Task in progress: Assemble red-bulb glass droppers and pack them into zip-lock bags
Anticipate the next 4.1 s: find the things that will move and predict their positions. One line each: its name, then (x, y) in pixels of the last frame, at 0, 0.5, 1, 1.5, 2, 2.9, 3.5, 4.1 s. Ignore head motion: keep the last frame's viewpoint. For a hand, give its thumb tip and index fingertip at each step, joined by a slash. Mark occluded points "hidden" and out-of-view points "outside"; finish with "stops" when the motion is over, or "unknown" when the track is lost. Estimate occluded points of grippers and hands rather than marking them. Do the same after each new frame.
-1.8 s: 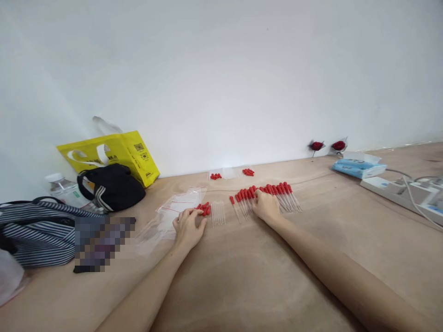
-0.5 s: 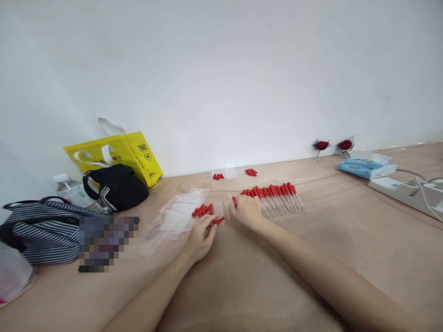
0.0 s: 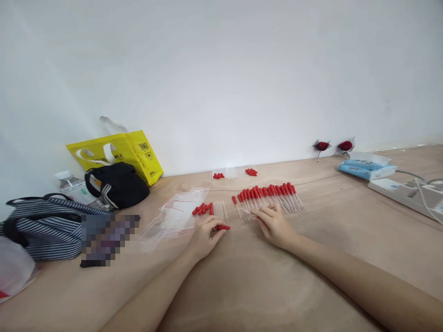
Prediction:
red rubber bulb: (223, 228) (230, 225) (228, 228) (232, 234) (232, 236) (234, 198) hidden hidden
clear glass dropper tube: (249, 213) (243, 224) (241, 228) (245, 233) (244, 236) (237, 211) hidden hidden
left hand: (224, 229)/(227, 228) (229, 228)/(235, 224) (231, 229)/(234, 231) (238, 234)/(239, 239) (238, 236)/(239, 241) (200, 215)/(201, 211) (196, 214)/(198, 206) (193, 210)/(197, 209)
right hand: (257, 219)/(250, 215) (252, 227)/(247, 227) (252, 230)/(244, 231) (255, 233)/(248, 236) (251, 235)/(246, 239) (239, 206)/(239, 204) (236, 204)/(237, 204) (225, 209)/(225, 213)

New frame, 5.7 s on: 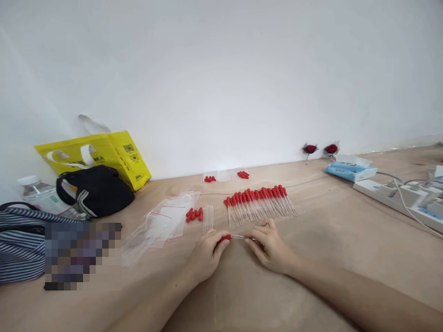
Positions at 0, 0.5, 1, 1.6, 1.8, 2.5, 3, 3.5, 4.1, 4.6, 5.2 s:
red rubber bulb: (226, 238) (222, 240) (229, 249) (229, 243) (232, 218) (225, 204) hidden hidden hidden hidden hidden
clear glass dropper tube: (239, 237) (236, 241) (239, 247) (236, 244) (241, 227) (227, 216) hidden hidden hidden hidden hidden
red rubber bulb: hidden hidden hidden hidden hidden hidden (187, 215) (185, 215) (229, 241) (230, 245) (228, 236)
clear glass dropper tube: hidden hidden hidden hidden hidden hidden hidden (210, 219) (253, 214) (246, 236) (243, 238)
left hand: (227, 240)/(233, 240) (229, 239)/(231, 245) (233, 250)/(234, 255) (230, 243)/(234, 244) (213, 228)/(212, 218) (194, 224)/(194, 216) (190, 219)/(191, 213) (188, 217)/(189, 209) (228, 249)/(233, 240) (231, 247)/(237, 242) (230, 239)/(235, 238)
right hand: (250, 241)/(243, 242) (247, 248)/(242, 252) (249, 246)/(244, 251) (244, 249)/(241, 253) (246, 232)/(241, 229) (232, 209)/(231, 207) (214, 212)/(217, 211) (212, 212)/(215, 213) (261, 222)/(254, 222) (253, 238)/(246, 238) (249, 242)/(243, 242)

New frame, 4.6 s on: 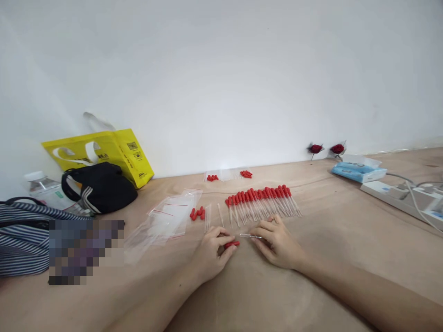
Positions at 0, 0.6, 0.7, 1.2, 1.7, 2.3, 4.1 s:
red rubber bulb: (232, 244) (230, 236) (229, 237) (230, 246) (232, 250) (249, 202) hidden
clear glass dropper tube: (249, 236) (246, 238) (245, 239) (243, 244) (243, 248) (259, 212) hidden
left hand: (233, 247)/(239, 241) (232, 239)/(238, 237) (233, 239)/(238, 239) (236, 247)/(237, 252) (239, 250)/(241, 256) (220, 231)/(220, 217) (199, 198)/(199, 204)
right hand: (256, 238)/(249, 238) (251, 243)/(245, 242) (250, 245)/(244, 243) (252, 244)/(245, 249) (248, 247)/(244, 252) (264, 217)/(255, 211) (221, 210)/(221, 210)

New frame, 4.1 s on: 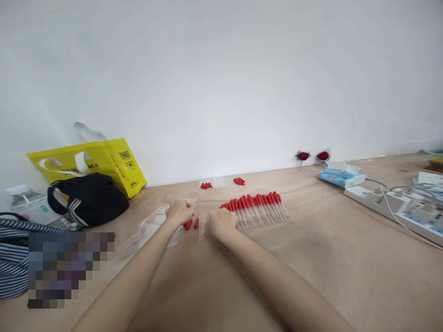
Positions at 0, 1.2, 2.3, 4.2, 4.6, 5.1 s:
red rubber bulb: (188, 206) (224, 247) (226, 252) hidden hidden hidden
clear glass dropper tube: (213, 221) (239, 247) (235, 253) hidden hidden hidden
red rubber bulb: (197, 223) (197, 223) (197, 223) (193, 221) (216, 242) (225, 245)
clear glass dropper tube: hidden (205, 225) (205, 225) (200, 229) (237, 209) (241, 232)
left hand: (193, 208)/(193, 214) (229, 250)/(232, 253) (228, 255)/(234, 255) (190, 226)/(188, 226) (213, 246)/(219, 239) (226, 247)/(230, 247)
right hand: (215, 219)/(216, 220) (246, 254)/(240, 254) (242, 259)/(238, 262) (199, 225)/(203, 223) (242, 216)/(240, 217) (249, 237)/(245, 238)

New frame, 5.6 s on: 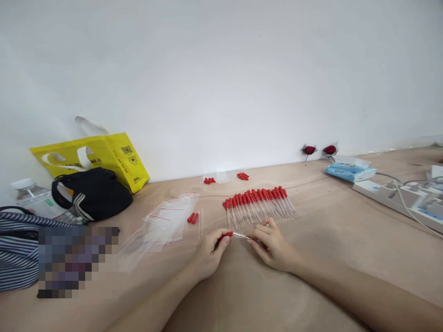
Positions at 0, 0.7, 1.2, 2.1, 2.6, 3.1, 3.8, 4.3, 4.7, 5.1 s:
red rubber bulb: (227, 235) (228, 246) (232, 252) (277, 192) hidden hidden hidden hidden hidden hidden
clear glass dropper tube: (242, 236) (243, 244) (244, 248) (281, 203) hidden hidden hidden hidden hidden hidden
red rubber bulb: (191, 218) (191, 218) (191, 218) (191, 218) (195, 219) (201, 215) (203, 208) (228, 243) (225, 240) (223, 240)
clear glass dropper tube: hidden hidden hidden hidden hidden hidden (225, 217) (248, 228) (241, 238) (238, 243)
left hand: (230, 237)/(235, 238) (235, 248)/(237, 253) (238, 252)/(239, 259) (194, 222)/(193, 215) (197, 220)/(200, 218) (202, 218)/(202, 217) (204, 212)/(203, 208) (227, 247)/(232, 247) (227, 243)/(228, 242) (228, 241)/(231, 241)
right hand: (252, 241)/(247, 242) (256, 244)/(247, 247) (251, 247)/(248, 255) (276, 197)/(275, 195) (235, 220)/(235, 223) (219, 219)/(224, 221) (227, 216)/(229, 215) (258, 234)/(250, 234) (251, 244)/(244, 245) (247, 250)/(244, 253)

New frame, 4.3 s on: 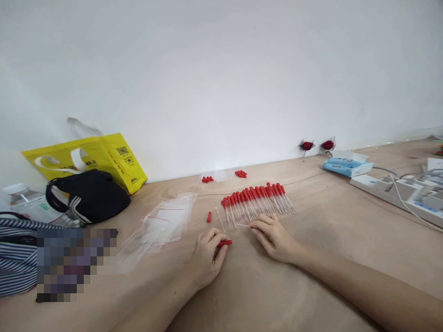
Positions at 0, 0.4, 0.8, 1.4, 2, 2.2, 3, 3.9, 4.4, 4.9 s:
red rubber bulb: (226, 243) (222, 239) (221, 239) (225, 245) (225, 251) (221, 239) (216, 198) (218, 204) stops
clear glass dropper tube: (246, 226) (239, 237) (236, 241) (240, 244) (237, 248) (235, 240) (219, 215) (222, 216) stops
red rubber bulb: (209, 217) (209, 217) (209, 217) (209, 217) (209, 217) (209, 217) (209, 217) (205, 214) (213, 237) (222, 242)
clear glass dropper tube: (219, 219) (219, 219) (219, 219) (219, 219) (219, 219) (219, 219) (219, 219) (216, 223) (244, 246) (242, 230)
left hand: (225, 246)/(230, 246) (225, 242)/(226, 241) (226, 240)/(229, 240) (229, 246)/(232, 248) (231, 250)/(235, 253) (227, 242)/(229, 240) (226, 200)/(219, 201) (205, 218)/(204, 211) (217, 238)/(220, 236) (226, 246)/(231, 241)
right hand: (256, 232)/(248, 232) (249, 243)/(241, 244) (245, 248)/(242, 251) (250, 245)/(244, 249) (244, 248)/(243, 255) (242, 244)/(238, 248) (260, 234)/(255, 235) (216, 224)/(220, 220) (255, 244)/(256, 239) (254, 232)/(253, 237)

